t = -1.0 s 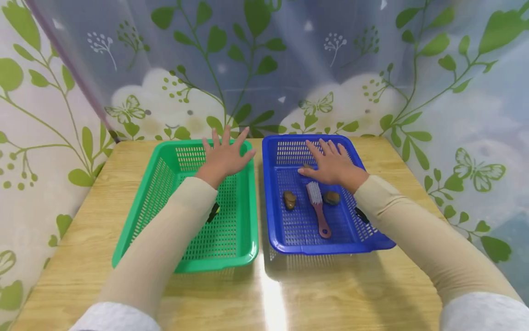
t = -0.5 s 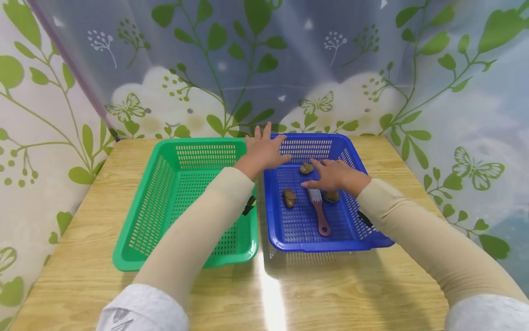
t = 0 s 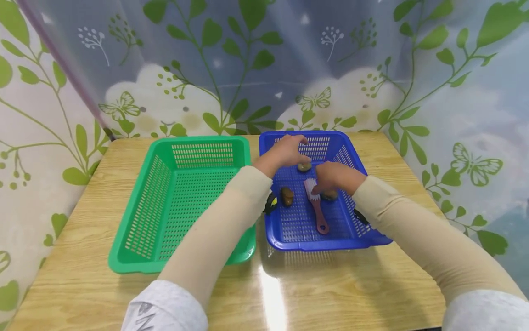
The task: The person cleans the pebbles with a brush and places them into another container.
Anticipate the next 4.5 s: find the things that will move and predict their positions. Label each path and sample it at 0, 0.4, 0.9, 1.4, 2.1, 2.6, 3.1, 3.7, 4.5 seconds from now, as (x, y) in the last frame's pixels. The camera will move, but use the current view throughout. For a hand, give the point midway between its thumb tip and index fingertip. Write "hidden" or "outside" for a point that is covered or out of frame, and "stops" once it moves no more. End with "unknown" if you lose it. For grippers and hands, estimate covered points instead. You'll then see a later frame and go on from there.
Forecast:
pink scrub brush with white bristles: (317, 206) (317, 206) (317, 206) (317, 206) (316, 203) (313, 196) (320, 184) (326, 155) (327, 144)
brown muddy pebble: (287, 196) (287, 196) hidden hidden hidden hidden (305, 194) (305, 176) (302, 149)
left hand: (307, 153) (309, 159) (301, 173) unknown
right hand: (315, 191) (317, 199) (315, 204) (320, 210) (316, 207) (315, 200) (321, 186) (326, 163) (326, 153)

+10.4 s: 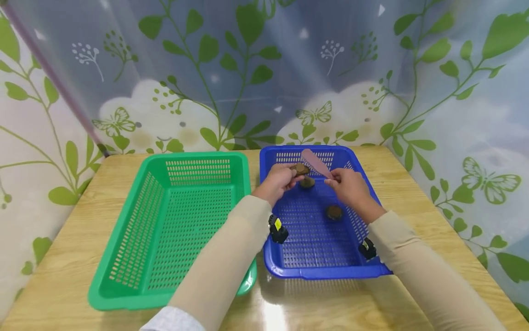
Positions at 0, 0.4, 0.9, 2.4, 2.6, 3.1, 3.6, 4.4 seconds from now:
pink scrub brush with white bristles: (323, 170) (323, 165) (312, 175) (318, 169) (313, 174) (317, 173) (319, 168) (312, 174)
right hand: (324, 178) (324, 172) (312, 183) (319, 175) (317, 180) (320, 181) (322, 174) (315, 181)

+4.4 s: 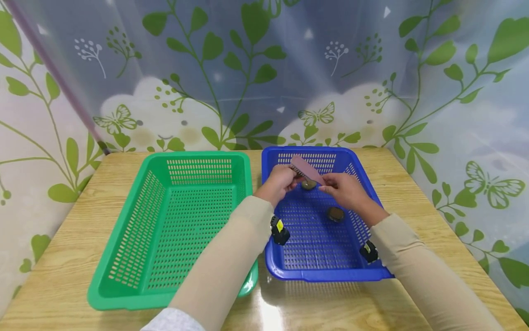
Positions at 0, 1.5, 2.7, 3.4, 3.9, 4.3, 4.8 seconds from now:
pink scrub brush with white bristles: (314, 176) (314, 176) (319, 168) (316, 175) (325, 165) (320, 164) (313, 174)
right hand: (317, 182) (315, 183) (321, 176) (318, 184) (325, 175) (322, 172) (315, 184)

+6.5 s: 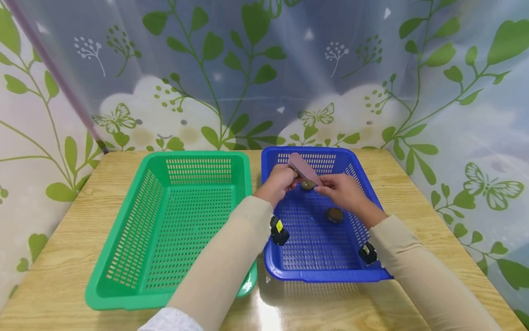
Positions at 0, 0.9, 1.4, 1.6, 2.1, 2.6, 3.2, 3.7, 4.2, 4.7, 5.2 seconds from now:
pink scrub brush with white bristles: (312, 176) (320, 165) (310, 176) (310, 177) (314, 176) (320, 164) (311, 176) (314, 176) (322, 166) (315, 168) (312, 175)
right hand: (313, 184) (322, 175) (312, 182) (312, 185) (316, 182) (323, 172) (313, 183) (315, 183) (323, 176) (317, 176) (314, 182)

